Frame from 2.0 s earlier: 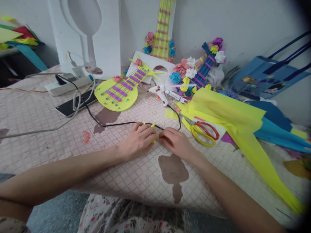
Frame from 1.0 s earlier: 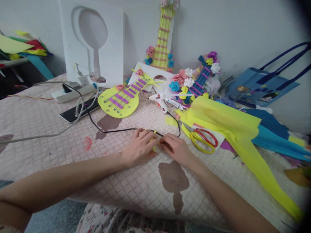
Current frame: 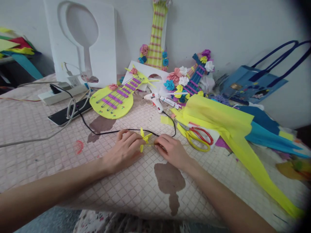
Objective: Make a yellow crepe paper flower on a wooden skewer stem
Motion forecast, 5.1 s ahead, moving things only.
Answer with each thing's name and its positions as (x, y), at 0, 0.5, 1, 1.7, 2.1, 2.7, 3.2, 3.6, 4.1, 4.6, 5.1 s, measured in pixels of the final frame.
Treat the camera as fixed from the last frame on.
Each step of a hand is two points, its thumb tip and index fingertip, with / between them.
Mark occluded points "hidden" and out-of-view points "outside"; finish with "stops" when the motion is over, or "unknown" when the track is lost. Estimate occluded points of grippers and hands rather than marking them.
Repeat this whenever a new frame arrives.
left hand: (142, 150)/(146, 145) (141, 151)/(144, 147) (138, 149)/(143, 148) (139, 149)/(144, 148) (143, 150)/(142, 152) (142, 150)/(140, 153) (143, 150)/(141, 153) (143, 148)/(142, 149) (142, 148)/(141, 150) (141, 147)/(139, 150) (144, 151)/(146, 151)
right hand: (157, 146)/(154, 146) (157, 147)/(155, 147) (156, 147)/(155, 148) (155, 148)/(154, 149) (154, 148)/(153, 149) (154, 148)/(153, 149) (154, 149)/(152, 149) (154, 149)/(153, 149) (148, 150)/(149, 148) (146, 149)/(147, 149) (148, 148)/(145, 148)

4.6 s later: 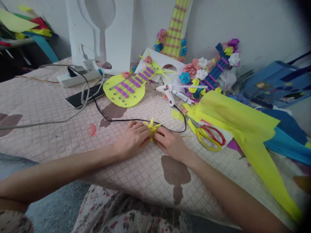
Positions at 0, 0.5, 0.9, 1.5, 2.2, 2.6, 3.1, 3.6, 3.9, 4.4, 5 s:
left hand: (150, 137)/(148, 140) (153, 141)/(154, 142) (151, 139)/(152, 140) (152, 138)/(151, 138) (150, 137)/(149, 137) stops
right hand: (155, 140)/(155, 140) (156, 140)/(154, 139) (156, 140)/(155, 139) (157, 139)/(155, 140) (158, 138)/(156, 139) (157, 139)/(156, 137) (157, 138)/(157, 140) (154, 142)/(158, 145) (153, 141)/(158, 145) (153, 143)/(155, 145) (157, 137)/(158, 139)

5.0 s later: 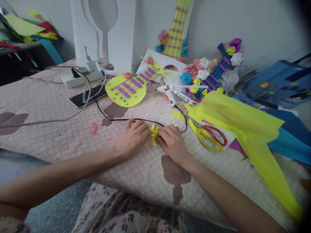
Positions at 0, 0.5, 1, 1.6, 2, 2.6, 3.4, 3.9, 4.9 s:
wooden skewer: hidden hidden hidden hidden hidden hidden (162, 138) (190, 140) (205, 147)
right hand: (157, 136)/(159, 138) (158, 136)/(160, 137) (154, 140)/(157, 144) (159, 136)/(160, 135) (158, 136)/(159, 137) (157, 135)/(159, 137) (165, 139)/(165, 141) (193, 145)/(192, 146) (197, 133)/(197, 133)

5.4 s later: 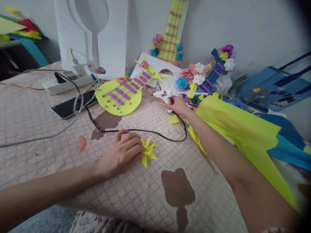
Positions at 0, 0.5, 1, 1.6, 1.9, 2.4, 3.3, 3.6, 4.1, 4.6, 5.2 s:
white hot glue gun: (164, 96) (175, 105) (173, 138) (169, 138) (168, 138) (167, 138) (170, 140) (171, 140) (171, 143) (175, 142) (179, 138)
left hand: (143, 153)/(145, 152) (141, 149)/(143, 150) (141, 148)/(144, 150) (140, 147)/(145, 151) (140, 148)/(145, 151) (141, 148)/(146, 150) (140, 147)/(145, 150) (141, 147)/(146, 150) (140, 147)/(146, 150) (142, 146)/(147, 149) (147, 148)/(147, 148)
right hand: (164, 106)/(166, 103) (176, 118)/(179, 123) (179, 154)/(179, 153) (176, 154)/(178, 154) (175, 153)/(175, 153) (174, 153)/(177, 153) (176, 153)/(177, 152) (176, 153)/(179, 152) (176, 156)/(185, 155) (180, 154)/(182, 153) (181, 151)/(183, 154)

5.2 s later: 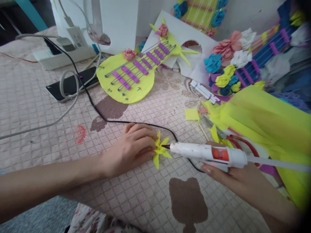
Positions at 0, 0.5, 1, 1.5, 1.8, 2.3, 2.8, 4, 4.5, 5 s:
yellow crepe paper flower: (159, 149) (160, 149) (163, 149) (155, 146) (155, 146) (186, 144) (182, 141) (179, 145) (178, 150) (178, 152)
white hot glue gun: (209, 155) (214, 158) (222, 151) (199, 88) (191, 88) (213, 92) (213, 92) (199, 77) (186, 82) (185, 83)
red and yellow scissors: (236, 142) (236, 142) (236, 142) (236, 142) (236, 142) (230, 146) (251, 145) (285, 166) stops
left hand: (156, 151)/(156, 151) (154, 149)/(155, 144) (157, 149)/(158, 143) (148, 146)/(150, 140) (149, 146)/(151, 140) (178, 144)/(183, 139) (173, 140)/(176, 135) (171, 145)/(175, 140) (172, 150)/(178, 145) (172, 153)/(179, 145)
right hand: (202, 164)/(203, 166) (204, 164)/(201, 161) (207, 153)/(205, 148) (188, 94)/(188, 93) (184, 99)/(187, 94) (234, 153)/(239, 147) (251, 149)/(263, 146) (191, 90)/(198, 87) (182, 95)/(186, 94) (188, 92)/(190, 91)

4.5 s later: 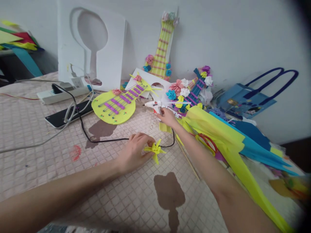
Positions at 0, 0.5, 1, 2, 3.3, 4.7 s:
wooden skewer: (190, 162) (190, 162) (190, 162) (190, 162) hidden (212, 167)
left hand: (152, 151)/(155, 146) (153, 153)/(156, 147) (153, 154)/(156, 146) (152, 154)/(155, 146) (154, 155)/(155, 148) (143, 147)/(152, 144)
right hand: (156, 115)/(159, 114) (159, 113)/(161, 112) (167, 138)/(165, 133) (160, 154)/(158, 143) (171, 143)/(169, 137) (194, 145)/(195, 147)

